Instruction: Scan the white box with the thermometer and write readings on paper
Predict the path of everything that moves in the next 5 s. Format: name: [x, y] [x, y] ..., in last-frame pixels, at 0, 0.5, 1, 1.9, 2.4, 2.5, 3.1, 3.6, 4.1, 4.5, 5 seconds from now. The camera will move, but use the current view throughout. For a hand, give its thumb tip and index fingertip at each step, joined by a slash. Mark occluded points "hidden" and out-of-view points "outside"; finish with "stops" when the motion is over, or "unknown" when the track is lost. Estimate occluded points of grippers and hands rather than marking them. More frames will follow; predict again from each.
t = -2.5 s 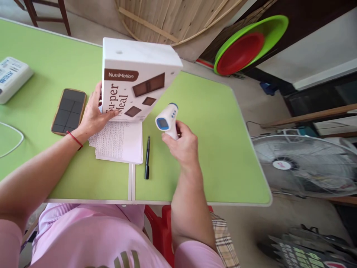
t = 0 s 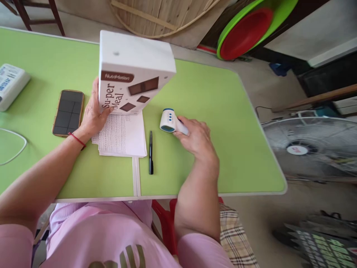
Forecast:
black pen: [151, 153] [154, 154] [170, 136] [162, 125] [158, 125] stops
left hand: [115, 108]/[104, 83] [125, 135]/[124, 130] [127, 146]/[128, 134] stops
right hand: [173, 131]/[175, 119] [151, 145]/[156, 143] [159, 124]/[154, 118] [140, 121]/[141, 125] [136, 122]/[138, 126] stops

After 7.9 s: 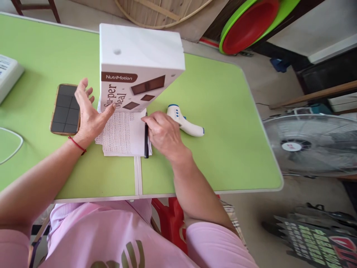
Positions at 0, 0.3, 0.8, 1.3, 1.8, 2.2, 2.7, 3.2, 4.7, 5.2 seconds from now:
white and blue infrared thermometer: [184, 122] [173, 117] [209, 92] [147, 121] [145, 122] [144, 121] [143, 121] [143, 122] [168, 115] [171, 115]
black pen: [146, 136] [138, 157] stops
left hand: [117, 106]/[97, 80] [124, 110]/[114, 78] [115, 104]/[106, 84] [118, 106]/[109, 86] [115, 105]/[110, 91] [115, 106]/[110, 94] [115, 106]/[111, 93] [116, 107]/[111, 91] [117, 110]/[104, 79] unknown
right hand: [148, 123]/[139, 125] [169, 125]/[162, 114] [190, 105]/[191, 98] [136, 129]/[137, 126] [132, 128]/[134, 127] [132, 127]/[130, 123] [131, 126]/[128, 122] [130, 126]/[129, 125] [159, 120]/[163, 108] [135, 131]/[131, 122]

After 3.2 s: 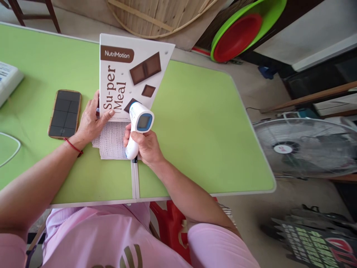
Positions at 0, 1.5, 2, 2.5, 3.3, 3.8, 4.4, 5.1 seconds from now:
white Super Meal box: [133, 78] [130, 76] [134, 78] [138, 80] [139, 79] stops
white and blue infrared thermometer: [139, 127] [164, 120] stops
black pen: [136, 160] [136, 160] [136, 160] [134, 153] [164, 146] [158, 141] [153, 142] [154, 142]
stack of written paper sheets: [116, 140] [116, 140] [121, 137] [113, 148] [116, 148] stops
left hand: [114, 112]/[110, 97] [115, 115]/[103, 87] unknown
right hand: [128, 131]/[126, 130] [156, 125]/[160, 114] [133, 136]/[129, 127] [134, 153]/[131, 151] [145, 135]/[136, 132] [133, 136]/[136, 138] stops

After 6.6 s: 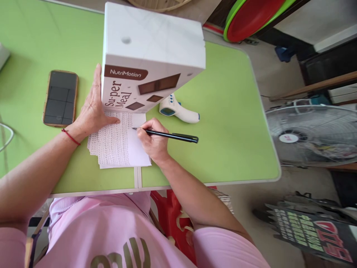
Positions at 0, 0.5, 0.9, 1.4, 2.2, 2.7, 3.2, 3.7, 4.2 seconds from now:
white Super Meal box: [148, 59] [149, 59] [148, 59] [149, 59] [146, 64] [150, 66] [146, 73] stops
white and blue infrared thermometer: [177, 109] [177, 109] [177, 109] [177, 109] [171, 108] [201, 95] [158, 129] [151, 131] [150, 132]
black pen: [166, 135] [164, 134] [165, 135] [165, 135] [143, 139] stops
left hand: [123, 126]/[113, 79] [123, 126]/[113, 80] [123, 123]/[115, 82] [124, 123]/[113, 79] [119, 110]/[107, 70] [122, 116]/[99, 64] [121, 114]/[104, 74] [126, 115]/[115, 88] [125, 116]/[115, 88]
right hand: [140, 128]/[142, 133] [139, 129]/[142, 134] [140, 128]/[142, 133] [139, 128]/[141, 133] [171, 116]/[168, 107] [180, 112]/[190, 107] [146, 140]/[137, 133] [135, 142]/[136, 136] [135, 141]/[134, 136]

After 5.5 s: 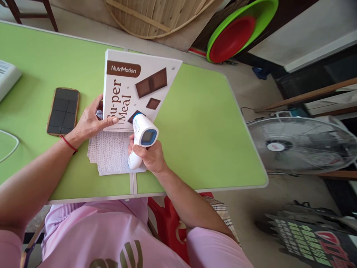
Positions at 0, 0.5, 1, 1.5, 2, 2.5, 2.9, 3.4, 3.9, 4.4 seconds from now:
white Super Meal box: [138, 90] [134, 72] [135, 82] [135, 81] [137, 79] stops
white and blue infrared thermometer: [142, 138] [169, 120] [161, 121] [160, 119] [163, 122] stops
black pen: [138, 146] [138, 146] [138, 146] [138, 146] [133, 142] [159, 140] [155, 141] stops
left hand: [122, 121]/[116, 103] [117, 115]/[108, 89] [115, 115]/[107, 93] [118, 138]/[104, 92] [120, 135]/[105, 91] [119, 138]/[102, 87] [119, 138]/[103, 89] [118, 137]/[107, 94] stops
right hand: [129, 145]/[129, 141] [152, 132]/[157, 122] [159, 125]/[163, 117] [162, 128]/[163, 116] [143, 135]/[139, 135] [132, 138]/[134, 138] [132, 138]/[134, 141] stops

